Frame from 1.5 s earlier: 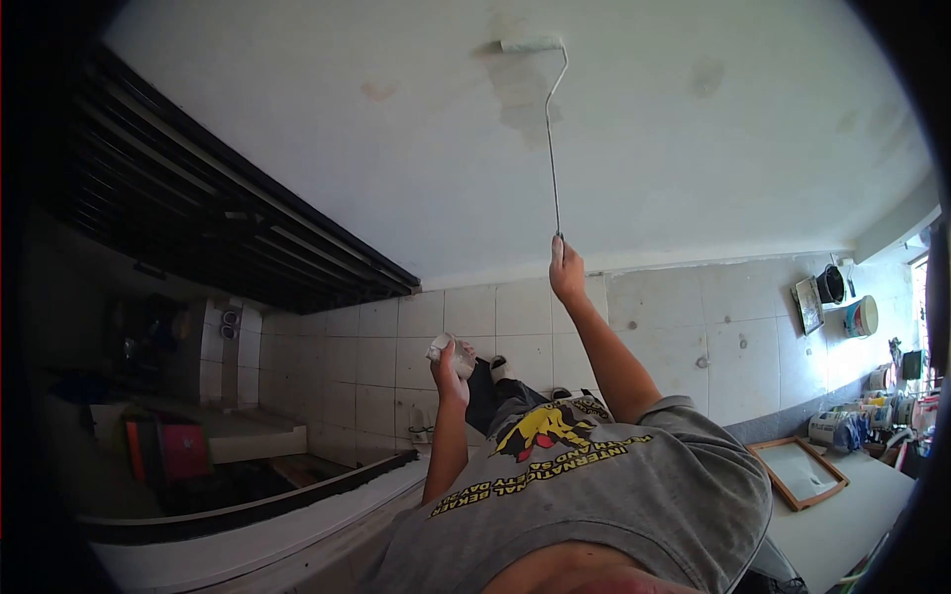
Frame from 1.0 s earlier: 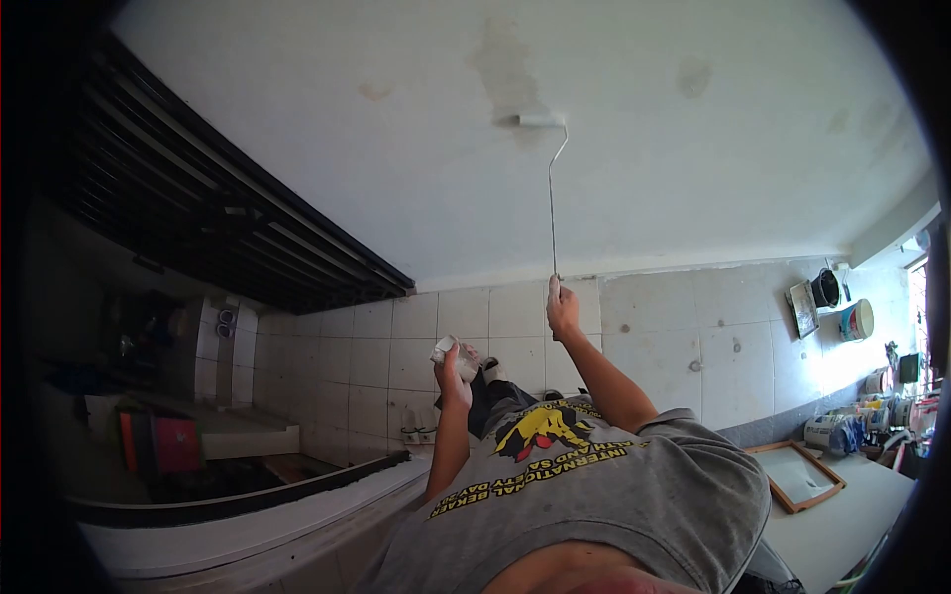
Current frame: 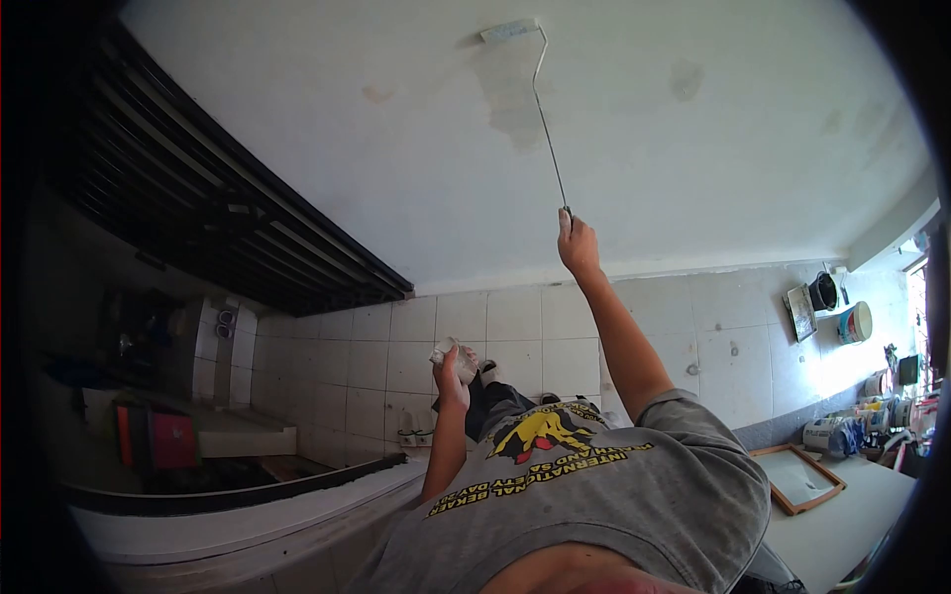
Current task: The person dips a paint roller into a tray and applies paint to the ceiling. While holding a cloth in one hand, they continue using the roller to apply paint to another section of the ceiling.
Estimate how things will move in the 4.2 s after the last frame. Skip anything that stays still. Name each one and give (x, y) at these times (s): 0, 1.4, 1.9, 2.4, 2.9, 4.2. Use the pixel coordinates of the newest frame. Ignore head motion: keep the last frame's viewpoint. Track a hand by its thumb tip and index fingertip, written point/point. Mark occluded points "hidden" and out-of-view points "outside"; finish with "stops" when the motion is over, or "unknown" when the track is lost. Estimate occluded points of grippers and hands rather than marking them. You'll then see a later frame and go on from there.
long-handled paint roller: (544, 125) (540, 136) (550, 210) (541, 157) (539, 125) (558, 202)
crumpled white cloth: (456, 359) (437, 366) (450, 358) (453, 342) (439, 289) (438, 286)
left hand: (454, 347)/(456, 340) (433, 353)/(436, 349) (448, 346)/(450, 340) (450, 333)/(455, 329) (439, 276)/(445, 274) (438, 272)/(444, 271)
right hand: (564, 212)/(568, 232) (557, 223)/(560, 241) (559, 283)/(562, 299) (545, 244)/(547, 259) (541, 219)/(543, 233) (565, 276)/(568, 291)

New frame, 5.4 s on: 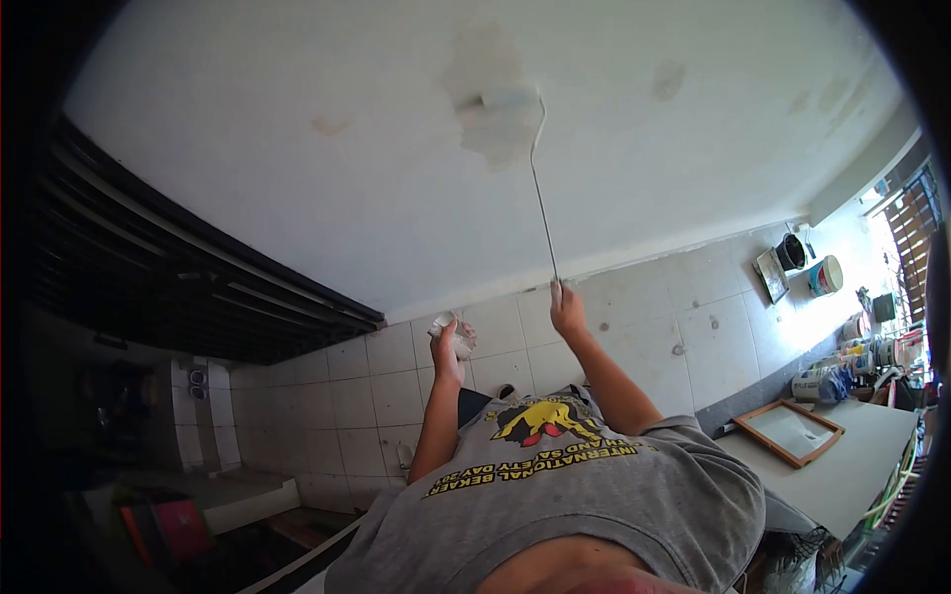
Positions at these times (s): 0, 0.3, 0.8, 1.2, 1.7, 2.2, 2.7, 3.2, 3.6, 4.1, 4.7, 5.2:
long-handled paint roller: (538, 190) (540, 221) (541, 222) (550, 162) (550, 243) (540, 169) (542, 162) (552, 207) (543, 180) (544, 152) (565, 233) (542, 173)
crumpled white cloth: (455, 334) (447, 333) (459, 336) (460, 328) (453, 328) (462, 324) (466, 334) (469, 336) (489, 328) (482, 332) (477, 333) (489, 336)
left hand: (452, 322)/(457, 317) (444, 318)/(448, 313) (459, 322)/(462, 318) (461, 315)/(463, 311) (454, 316)/(457, 312) (461, 310)/(463, 308) (464, 321)/(465, 318) (464, 323)/(465, 319) (485, 314)/(486, 309) (477, 319)/(478, 314) (473, 320)/(473, 318) (484, 322)/(486, 318)
right hand: (554, 283)/(556, 291) (556, 303)/(556, 315) (558, 303)/(559, 316) (565, 265)/(563, 283) (571, 315)/(574, 330) (567, 265)/(569, 278) (567, 265)/(567, 281) (586, 290)/(587, 302) (583, 270)/(585, 283) (583, 257)/(583, 273) (582, 308)/(588, 322) (562, 264)/(568, 294)

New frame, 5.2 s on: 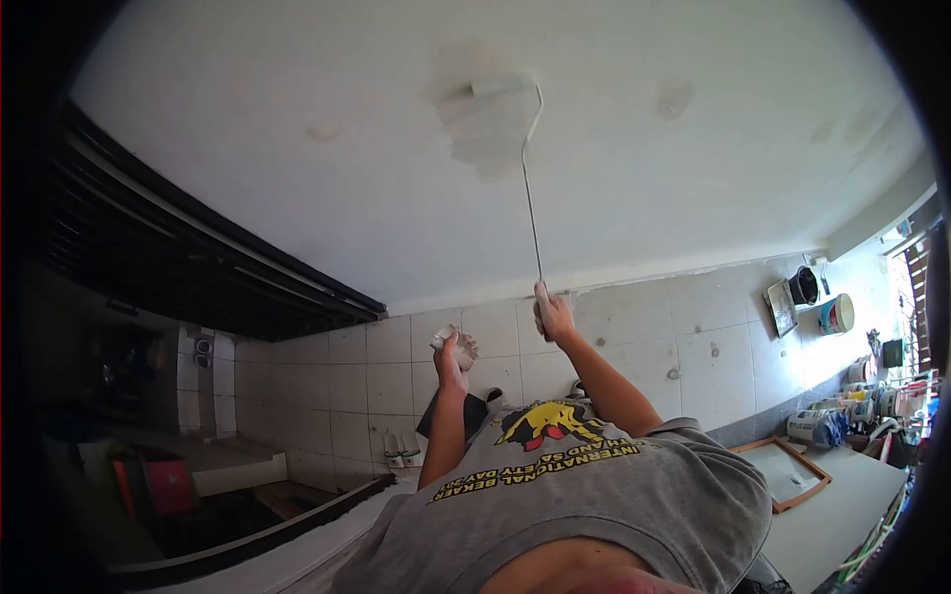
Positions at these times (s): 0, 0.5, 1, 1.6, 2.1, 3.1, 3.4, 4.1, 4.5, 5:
long-handled paint roller: (528, 190) (532, 138) (547, 235) (541, 226) (545, 224) (545, 254) (515, 207) (504, 237) (500, 250) (499, 252)
crumpled white cloth: (458, 346) (446, 349) (444, 339) (461, 336) (470, 335) (434, 339) (427, 333) (409, 336) stops
left hand: (453, 333)/(458, 329) (442, 336)/(443, 333) (442, 324)/(444, 321) (461, 324)/(463, 321) (468, 323)/(471, 318) (435, 327)/(436, 326) (426, 320)/(429, 318) (409, 324)/(414, 320) stops
right hand: (538, 284)/(542, 314) (542, 256)/(538, 279) (561, 317)/(562, 333) (557, 312)/(558, 331) (560, 311)/(562, 325) (559, 330)/(563, 349) (531, 304)/(536, 322) (509, 322)/(511, 345) (509, 331)/(510, 358) (504, 332)/(506, 359)

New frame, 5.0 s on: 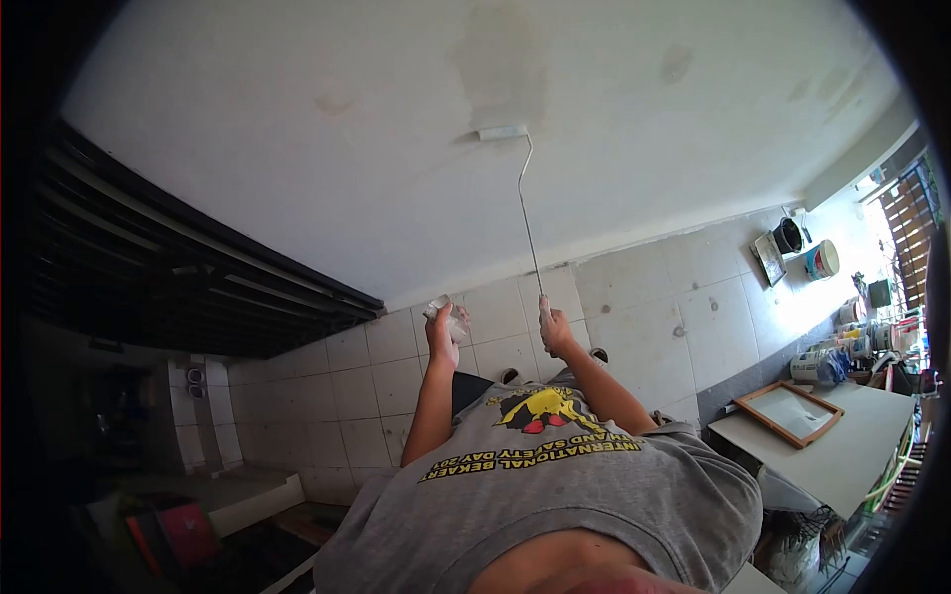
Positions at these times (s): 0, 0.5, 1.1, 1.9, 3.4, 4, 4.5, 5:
long-handled paint roller: (526, 218) (522, 230) (518, 227) (521, 223) (526, 221) (522, 222) (532, 205) (524, 161)
right hand: (543, 299)/(545, 327) (541, 304)/(542, 331) (536, 304)/(541, 332) (539, 303)/(542, 329) (547, 300)/(550, 327) (544, 297)/(548, 323) (552, 288)/(553, 316) (551, 271)/(551, 296)

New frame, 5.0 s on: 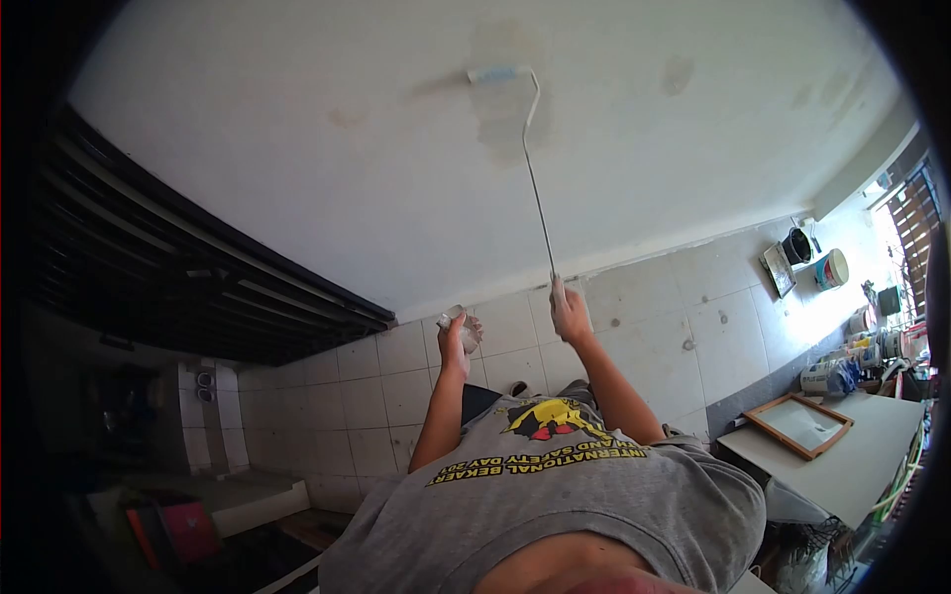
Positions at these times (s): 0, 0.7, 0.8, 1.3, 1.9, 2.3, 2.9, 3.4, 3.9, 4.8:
long-handled paint roller: (530, 174) (520, 152) (524, 174) (520, 165) (520, 146) (521, 142) (524, 149) (529, 169) (526, 154) (526, 141)
crumpled white cloth: (462, 328) (463, 330) (474, 321) (470, 324) (457, 323) (465, 312) (463, 301) (464, 303) (462, 312) (452, 323)
left hand: (463, 314)/(463, 311) (464, 314)/(466, 313) (479, 307)/(481, 307) (472, 311)/(472, 309) (459, 308)/(460, 306) (468, 297)/(470, 295) (466, 287)/(468, 286) (467, 289)/(469, 288) (466, 298)/(468, 298) (455, 308)/(455, 307)
right hand: (557, 281)/(557, 306) (546, 261)/(548, 288) (547, 269)/(549, 294) (542, 269)/(543, 294) (538, 257)/(542, 288) (543, 251)/(546, 282) (540, 255)/(543, 282) (543, 268)/(545, 291) (539, 261)/(538, 284) (539, 253)/(538, 273)

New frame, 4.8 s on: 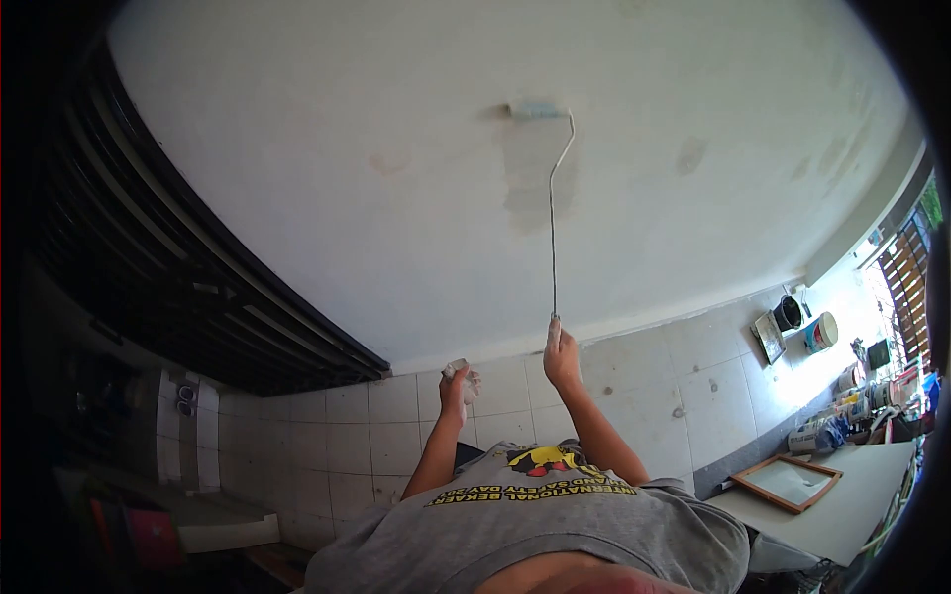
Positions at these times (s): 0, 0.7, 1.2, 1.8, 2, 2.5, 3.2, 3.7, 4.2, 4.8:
long-handled paint roller: (553, 214) (555, 219) (548, 215) (543, 251) (546, 218) (542, 237) (543, 271) (547, 283) (524, 279) (532, 251)
right hand: (556, 320)/(551, 340) (564, 321)/(562, 344) (562, 319)/(561, 339) (555, 344)/(552, 363) (561, 324)/(559, 347) (556, 336)/(552, 349) (554, 356)/(553, 370) (551, 388)/(562, 396) (551, 371)/(558, 393) (549, 342)/(547, 366)

